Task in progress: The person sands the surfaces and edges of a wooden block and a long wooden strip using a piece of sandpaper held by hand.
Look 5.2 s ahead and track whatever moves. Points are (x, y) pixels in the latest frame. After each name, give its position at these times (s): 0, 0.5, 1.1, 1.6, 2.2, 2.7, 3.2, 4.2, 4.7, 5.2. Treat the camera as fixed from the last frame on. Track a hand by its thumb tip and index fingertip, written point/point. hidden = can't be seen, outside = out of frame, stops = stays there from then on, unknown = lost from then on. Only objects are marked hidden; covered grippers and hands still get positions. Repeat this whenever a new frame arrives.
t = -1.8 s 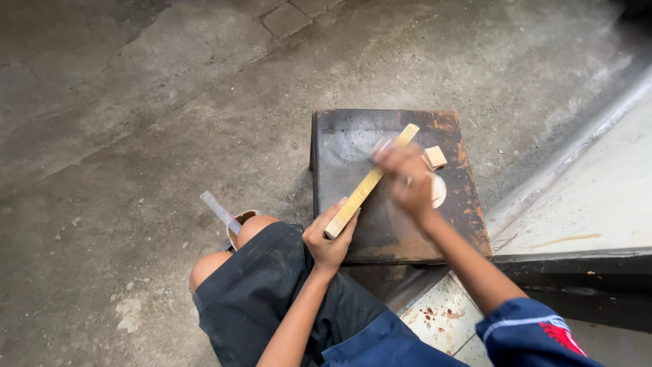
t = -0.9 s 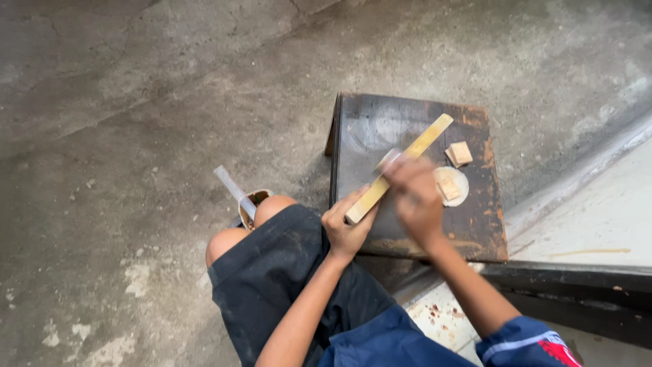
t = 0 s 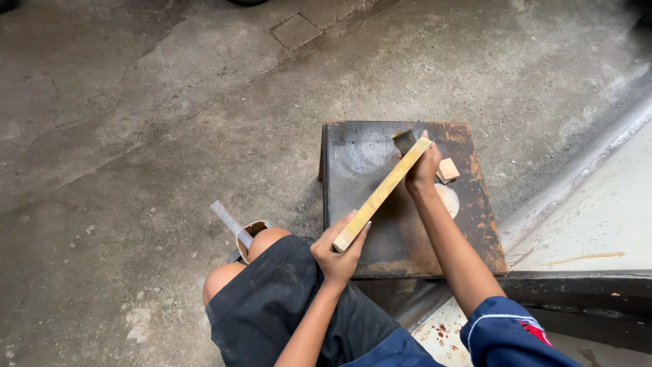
rectangular wooden board: (383, 193) (402, 188) (404, 176) (390, 194) (396, 191) (397, 181) (395, 185) (401, 189) stops
folded sandpaper around a small block: (404, 141) (455, 134) (382, 192) (410, 171) (424, 152) (396, 198) (418, 149) (390, 234) (417, 172) (438, 142)
left hand: (369, 224)/(354, 213) (362, 232)/(358, 215) (401, 206)/(393, 203) (409, 214)/(400, 193) (407, 213)/(402, 191) (407, 214)/(394, 192) (397, 207)/(390, 184) (417, 225)/(407, 203) (406, 215)/(403, 191) (409, 216)/(404, 196)
right hand: (425, 131)/(418, 142) (477, 128)/(466, 131) (391, 205)/(387, 202) (415, 177)/(412, 175) (436, 157)/(435, 159) (399, 212)/(397, 209) (425, 157)/(421, 157) (397, 249)/(392, 247) (429, 174)/(422, 181) (448, 147)/(448, 144)

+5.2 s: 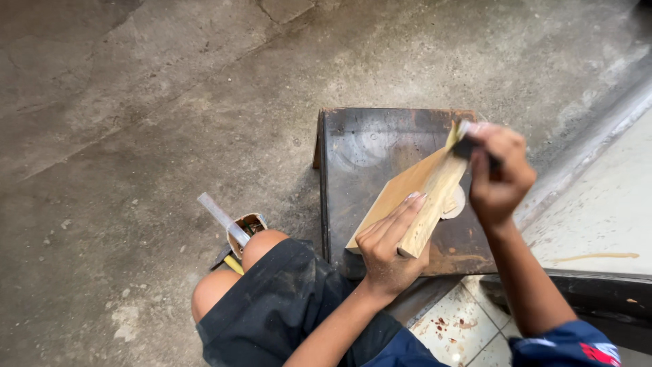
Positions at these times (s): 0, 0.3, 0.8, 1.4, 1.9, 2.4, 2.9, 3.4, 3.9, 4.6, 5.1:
rectangular wooden board: (416, 195) (418, 192) (417, 186) (411, 185) (420, 191) (410, 194) (381, 208) (389, 182) (384, 184) stops
folded sandpaper around a small block: (463, 140) (470, 134) (396, 233) (427, 190) (471, 126) (457, 131) (397, 192) (387, 199) (366, 215) (350, 252) (356, 236)
left hand: (428, 223)/(424, 202) (416, 226)/(419, 198) (420, 223)/(412, 198) (425, 218)/(411, 194) (420, 221)/(416, 196) (395, 225)/(379, 213) (348, 269)/(344, 242) (372, 242)/(363, 216) (378, 231)/(365, 211) (372, 234)/(362, 214) (371, 239)/(363, 224)
right hand: (476, 145)/(474, 141) (489, 137)/(479, 124) (421, 263)/(404, 249) (433, 206)/(428, 202) (491, 118)/(470, 116) (473, 127)/(447, 132) (417, 190)/(399, 187) (405, 197)/(390, 197) (369, 230)/(368, 225) (356, 272)/(354, 266) (364, 248)/(360, 248)

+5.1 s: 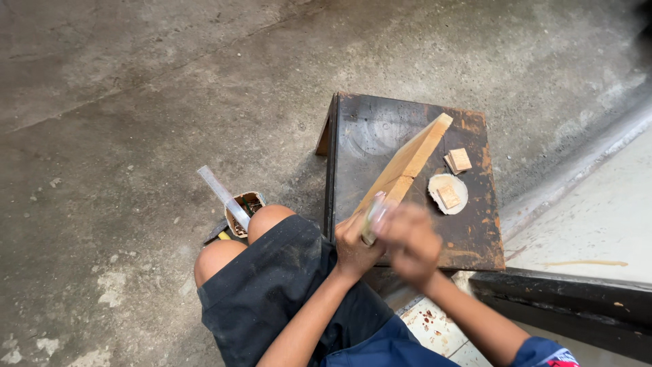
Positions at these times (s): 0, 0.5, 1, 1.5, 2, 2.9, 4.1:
folded sandpaper around a small block: (375, 219) (395, 193) (377, 225) (365, 228) (366, 226) (401, 173) (429, 130)
left hand: (384, 225)/(378, 210) (391, 217)/(383, 198) (394, 224)/(383, 202) (391, 225)/(382, 202) (390, 226)/(381, 202) (392, 219)/(384, 199) (392, 216)/(384, 195)
right hand: (381, 231)/(378, 231) (400, 203)/(394, 204) (388, 226)/(385, 228) (367, 246)/(367, 244) (371, 243)/(368, 241) (393, 186)/(397, 185) (429, 137)/(434, 142)

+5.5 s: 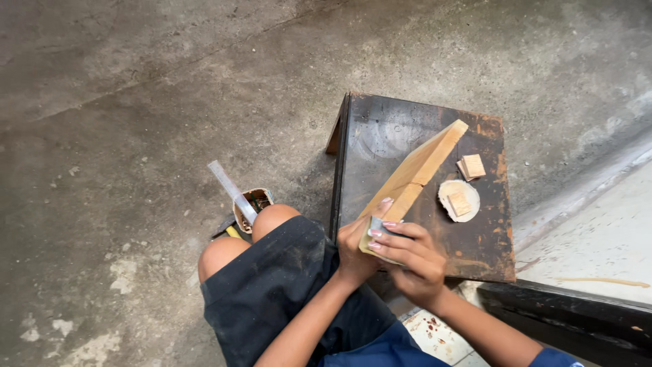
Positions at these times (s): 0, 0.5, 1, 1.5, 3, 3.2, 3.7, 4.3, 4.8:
rectangular wooden board: (417, 178) (414, 184) (413, 183) (411, 182) (412, 186) (390, 173) (364, 181) (388, 178) (420, 226)
folded sandpaper around a small block: (374, 236) (370, 241) (399, 209) (415, 194) (506, 117) (483, 160) (426, 195) (432, 192) (482, 179)
left hand: (386, 227)/(388, 205) (397, 229)/(391, 209) (399, 228)/(393, 208) (397, 230)/(395, 208) (400, 228)/(390, 206) (367, 201)/(357, 191) (322, 179)/(319, 178) (369, 202)/(358, 191) (431, 281)/(429, 261)
right hand: (381, 257)/(376, 248) (376, 258)/(371, 257) (405, 219)/(397, 222) (416, 201)/(416, 198) (515, 112)/(511, 115) (498, 158)/(489, 155) (434, 196)/(431, 195) (452, 187)/(442, 179) (503, 178)/(487, 171)

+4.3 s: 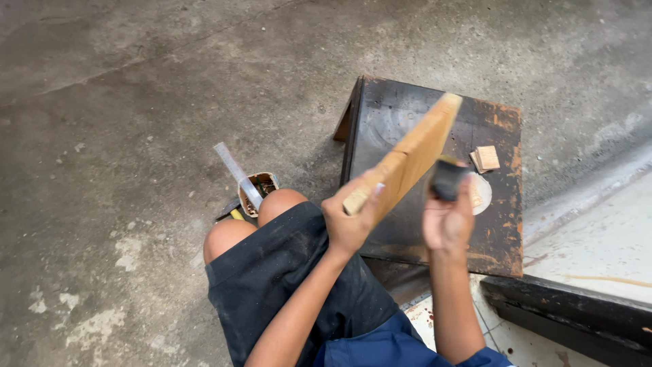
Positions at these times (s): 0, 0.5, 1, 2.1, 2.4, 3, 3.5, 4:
rectangular wooden board: (405, 163) (434, 214) (457, 195) (438, 213) (446, 211) (428, 162) (428, 163) (429, 175)
folded sandpaper around a small block: (448, 179) (500, 168) (551, 151) (476, 273) (470, 251) (458, 175) (392, 199) (442, 170)
left hand: (384, 187)/(373, 176) (444, 270)/(444, 251) (444, 281)/(453, 273) (456, 314)/(438, 287) (436, 279)/(443, 249) (416, 190)/(410, 161) (407, 209)/(401, 188) (411, 204)/(409, 184)
right hand: (470, 175)/(459, 166) (523, 168)/(506, 160) (570, 145)/(559, 150) (527, 295)/(491, 283) (509, 287)/(476, 263) (483, 181)/(489, 151) (407, 226)/(406, 233) (452, 182)/(445, 194)

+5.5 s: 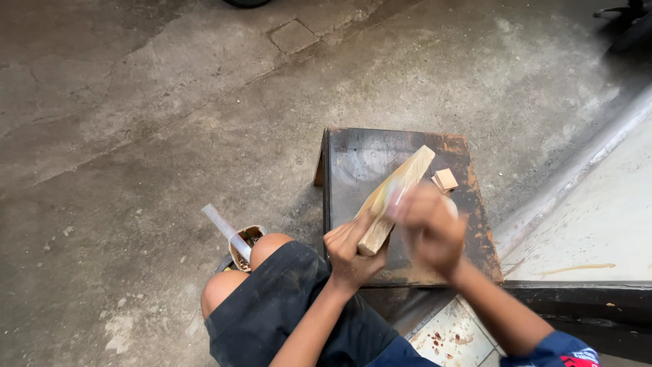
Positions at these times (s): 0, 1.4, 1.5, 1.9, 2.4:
rectangular wooden board: (393, 198) (379, 184) (380, 184) (380, 196) (386, 191)
folded sandpaper around a small block: (391, 197) (353, 212) (355, 214) (400, 153) (363, 216)
left hand: (385, 229)/(378, 212) (367, 218)/(360, 225) (367, 218)/(358, 232) (377, 218)/(373, 200) (368, 227)/(370, 214)
right hand: (399, 214)/(398, 224) (374, 235)/(359, 230) (382, 238)/(362, 233) (401, 154)/(401, 154) (403, 250)/(376, 240)

